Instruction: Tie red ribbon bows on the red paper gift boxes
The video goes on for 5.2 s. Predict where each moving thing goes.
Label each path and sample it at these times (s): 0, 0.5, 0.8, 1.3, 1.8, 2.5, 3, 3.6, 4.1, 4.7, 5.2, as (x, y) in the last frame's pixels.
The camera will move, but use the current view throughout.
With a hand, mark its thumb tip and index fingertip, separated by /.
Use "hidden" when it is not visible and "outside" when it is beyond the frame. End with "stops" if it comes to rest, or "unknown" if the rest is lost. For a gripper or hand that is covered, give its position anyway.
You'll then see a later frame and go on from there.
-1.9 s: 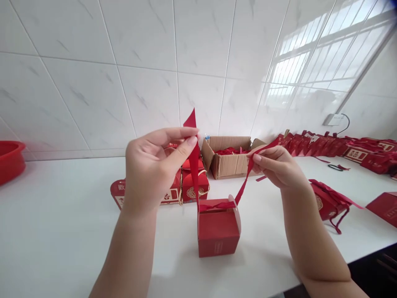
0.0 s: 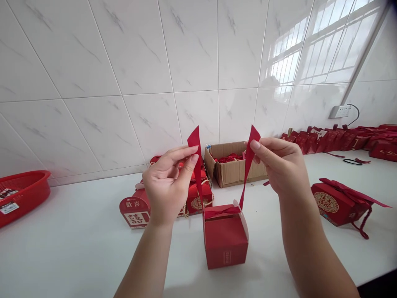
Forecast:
red satin ribbon: (223, 212) (223, 213) (223, 211) (224, 211) (225, 209) (233, 172) (230, 174) (226, 175) (220, 177) (222, 170) (220, 187)
left hand: (196, 158)/(196, 150) (202, 160)/(200, 146) (206, 162)/(204, 148) (201, 158)/(199, 145) (202, 159)/(201, 146) (226, 169)/(230, 164) (224, 169)/(211, 151) (221, 165)/(216, 183) (219, 178)/(225, 173) (214, 172)/(216, 169) (187, 177)/(186, 178)
right hand: (252, 144)/(251, 149) (247, 146)/(246, 152) (246, 145)/(245, 150) (252, 142)/(250, 148) (247, 146)/(243, 150) (229, 163)/(223, 163) (225, 165)/(217, 173) (231, 173)/(223, 178) (227, 170)/(221, 178) (229, 165)/(225, 171) (253, 179)/(262, 187)

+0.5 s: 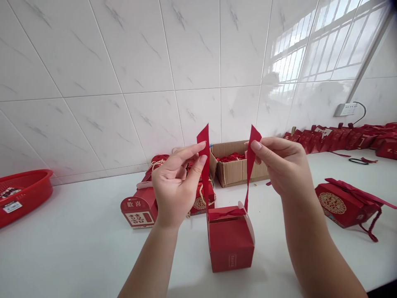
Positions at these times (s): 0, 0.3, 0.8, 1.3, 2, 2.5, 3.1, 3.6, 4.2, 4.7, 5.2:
red paper gift box: (231, 241) (231, 237) (230, 238) (233, 234) (233, 234) (233, 234) (233, 234) (233, 234) (233, 234) (233, 234) (228, 226)
red satin ribbon: (227, 214) (228, 212) (228, 213) (230, 210) (238, 172) (234, 173) (230, 175) (223, 176) (225, 169) (223, 187) (223, 199)
left hand: (206, 159)/(203, 144) (209, 161)/(208, 147) (204, 157)/(202, 144) (205, 157)/(204, 144) (230, 168)/(234, 163) (228, 168)/(214, 149) (224, 164)/(219, 183) (223, 178)/(228, 172) (217, 171)/(219, 168) (189, 176)/(189, 177) (172, 202)/(171, 204)
right hand: (253, 144)/(251, 150) (252, 143)/(250, 148) (259, 140)/(256, 147) (252, 144)/(248, 148) (233, 162)/(227, 162) (229, 165)/(221, 172) (235, 172)/(227, 178) (231, 170)/(224, 178) (233, 165)/(228, 170) (257, 179)/(267, 187) (277, 194)/(286, 200)

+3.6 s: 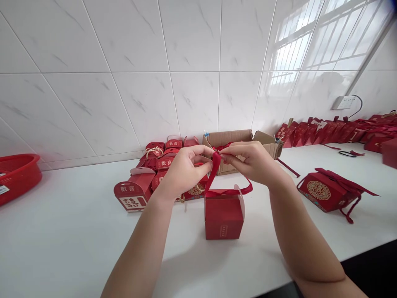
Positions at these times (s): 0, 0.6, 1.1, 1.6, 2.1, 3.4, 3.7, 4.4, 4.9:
red paper gift box: (224, 216) (224, 216) (224, 216) (220, 209) stops
red satin ribbon: (216, 162) (219, 155) (217, 172) (216, 185) (214, 184) (216, 182) (216, 186) (216, 186) (210, 189)
left hand: (216, 163)/(222, 158) (211, 156)/(213, 154) (183, 162)/(182, 163) (165, 187)/(165, 189) (180, 168)/(179, 169) (185, 166)/(178, 174) (167, 187)/(157, 190) (168, 178)/(164, 183) (174, 173)/(171, 177)
right hand: (225, 156)/(218, 164) (227, 150)/(222, 156) (250, 165)/(259, 173) (268, 181)/(276, 186) (257, 148)/(250, 152) (229, 160)/(235, 165) (246, 184)/(245, 180) (248, 181)/(247, 178) (222, 200)/(220, 198)

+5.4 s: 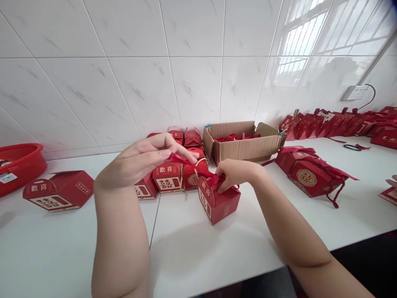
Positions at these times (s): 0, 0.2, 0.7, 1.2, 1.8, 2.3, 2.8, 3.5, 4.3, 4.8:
red paper gift box: (219, 200) (219, 199) (217, 198) (217, 195) (221, 184) (219, 195) (215, 209) (224, 210) stops
red satin ribbon: (210, 177) (207, 177) (209, 177) (215, 178) (220, 169) (227, 170) (222, 184) (229, 187) (230, 189) (231, 192)
left hand: (174, 151)/(174, 162) (177, 155)/(177, 166) (168, 179)/(164, 185) (175, 179)/(168, 179) (176, 177)/(169, 176) (179, 131)/(180, 137) (212, 135)/(208, 119) (207, 130)/(198, 119) (206, 132)/(200, 120) (206, 132)/(202, 121)
right hand: (221, 193)/(225, 186) (221, 192)/(226, 187) (235, 161)/(245, 160) (256, 172)/(263, 162) (269, 152)/(273, 145) (274, 119)/(281, 115) (264, 117)/(272, 109) (278, 119)/(275, 108) (276, 112)/(277, 98) (245, 132)/(243, 130)

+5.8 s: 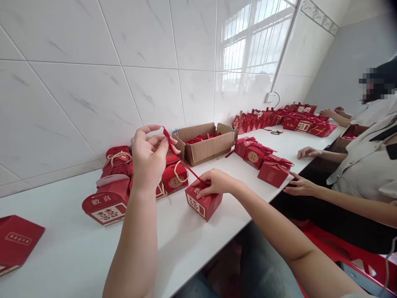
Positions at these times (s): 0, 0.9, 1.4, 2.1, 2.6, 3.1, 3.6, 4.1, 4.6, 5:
red paper gift box: (204, 199) (221, 197) (223, 188) (212, 189) (203, 202) (214, 204) (211, 201) (207, 196) (212, 194) (217, 194)
red satin ribbon: (191, 171) (212, 181) (212, 179) (205, 184) (197, 190) (206, 193) (205, 191) (209, 187) (212, 185) (215, 186)
left hand: (173, 137)/(163, 129) (212, 186)/(198, 189) (207, 172)/(203, 182) (198, 183)/(196, 190) (194, 185)/(187, 197) (202, 190)/(200, 199) (200, 189)/(196, 201) (197, 188)/(195, 199) (201, 186)/(197, 196) (205, 186)/(201, 195)
right hand: (198, 197)/(194, 188) (218, 176)/(214, 178) (219, 177)/(209, 178) (216, 185)/(203, 184) (197, 203)/(198, 190) (207, 190)/(205, 192) (211, 190)/(208, 192) (225, 180)/(222, 183) (227, 180)/(226, 180) (218, 180)/(219, 178)

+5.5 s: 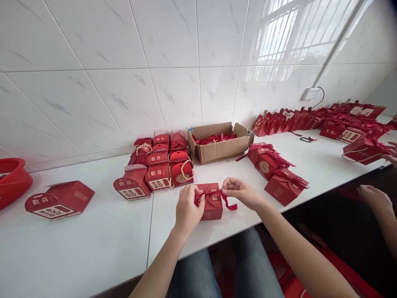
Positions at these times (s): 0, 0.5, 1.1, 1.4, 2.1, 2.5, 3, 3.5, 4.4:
red paper gift box: (209, 203) (208, 206) (206, 206) (208, 206) (205, 211) (205, 209) (206, 210) (206, 210) (207, 206)
red satin ribbon: (215, 195) (216, 194) (213, 197) (212, 198) (206, 200) (210, 191) (206, 192) (205, 193) (209, 193)
left hand: (201, 195)/(200, 195) (214, 182)/(213, 181) (206, 183)/(206, 182) (198, 202)/(193, 207) (210, 183)/(206, 196) (208, 179)/(207, 178) (204, 196)/(201, 196) (203, 194)/(200, 194) (206, 191)/(204, 187)
right hand: (224, 192)/(225, 189) (221, 188)/(217, 181) (210, 190)/(210, 190) (210, 190)/(211, 191) (206, 200)/(203, 205) (206, 195)/(206, 201) (206, 195)/(208, 190) (207, 197)/(204, 196) (210, 191)/(206, 198)

